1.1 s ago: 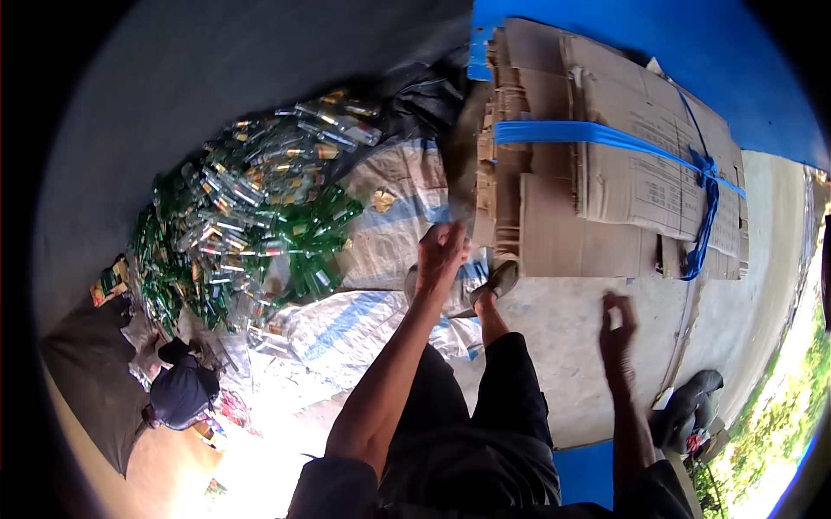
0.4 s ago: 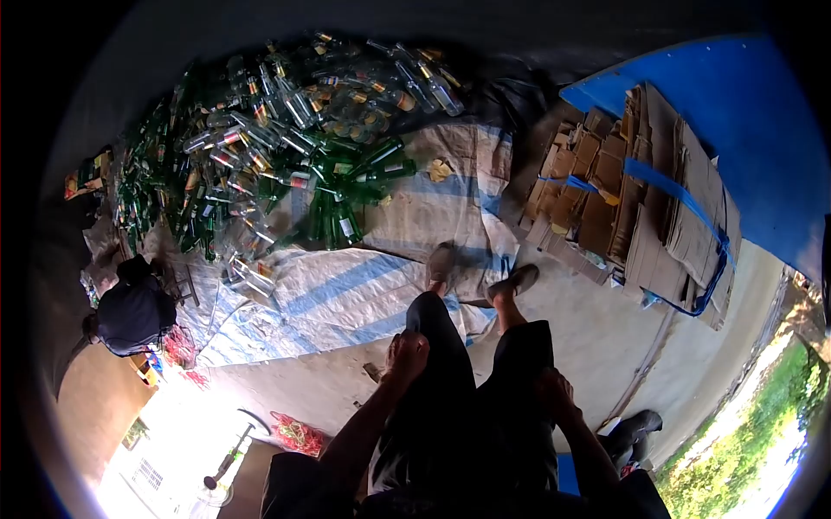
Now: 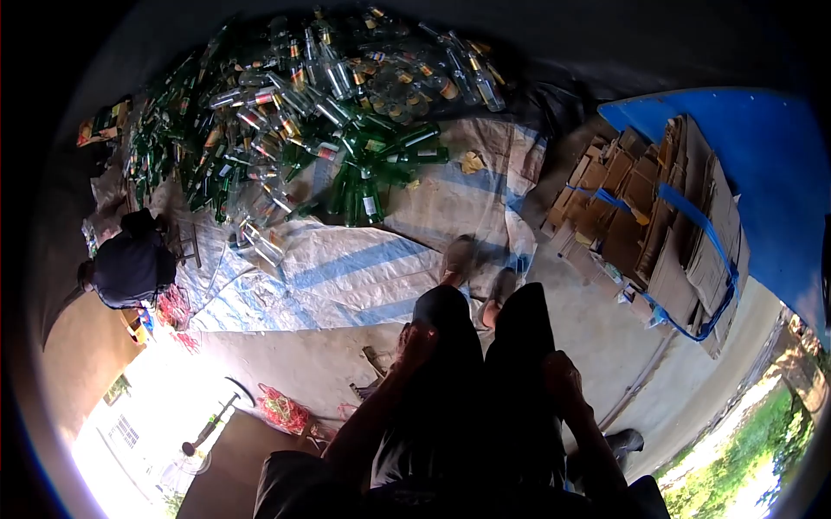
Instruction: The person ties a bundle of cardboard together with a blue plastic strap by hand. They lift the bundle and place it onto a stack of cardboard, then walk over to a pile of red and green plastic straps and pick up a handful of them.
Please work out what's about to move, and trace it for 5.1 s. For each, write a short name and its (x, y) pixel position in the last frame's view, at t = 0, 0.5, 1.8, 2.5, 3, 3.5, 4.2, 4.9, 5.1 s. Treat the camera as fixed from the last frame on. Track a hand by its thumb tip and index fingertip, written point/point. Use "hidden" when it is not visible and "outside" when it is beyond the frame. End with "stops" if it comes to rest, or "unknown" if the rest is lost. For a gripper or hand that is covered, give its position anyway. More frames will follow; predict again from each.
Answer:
left hand: (433, 330)/(428, 331) (440, 357)/(433, 354) (389, 449)/(393, 449) (372, 452)/(378, 452) (373, 466)/(380, 463) (348, 469)/(354, 466) (289, 460)/(293, 459) (281, 466)/(284, 464) (279, 467)/(281, 465)
right hand: (545, 368)/(547, 363) (537, 371)/(537, 360) (416, 434)/(421, 430) (393, 396)/(400, 388) (344, 417)/(346, 410) (299, 443)/(297, 436) (245, 421)/(245, 413) (242, 443)/(240, 436) (239, 454)/(237, 448)

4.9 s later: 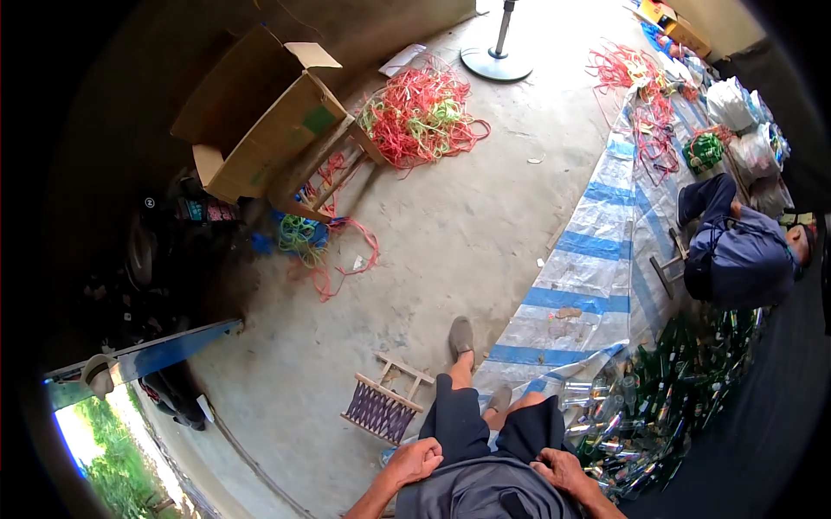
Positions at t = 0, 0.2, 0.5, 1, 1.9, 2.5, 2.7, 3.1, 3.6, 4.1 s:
tangle of red and green plastic straps: (419, 115) (419, 115) (419, 115) (419, 115) (419, 115) (421, 110) (421, 108) (427, 94) (431, 87) (436, 108)
left hand: (441, 460)/(436, 456) (434, 430)/(431, 426) (454, 356)/(450, 355) (469, 194)/(462, 194) unknown
right hand: (534, 464)/(541, 462) (534, 429)/(542, 431) (555, 359)/(561, 363) (570, 283)/(577, 294) unknown

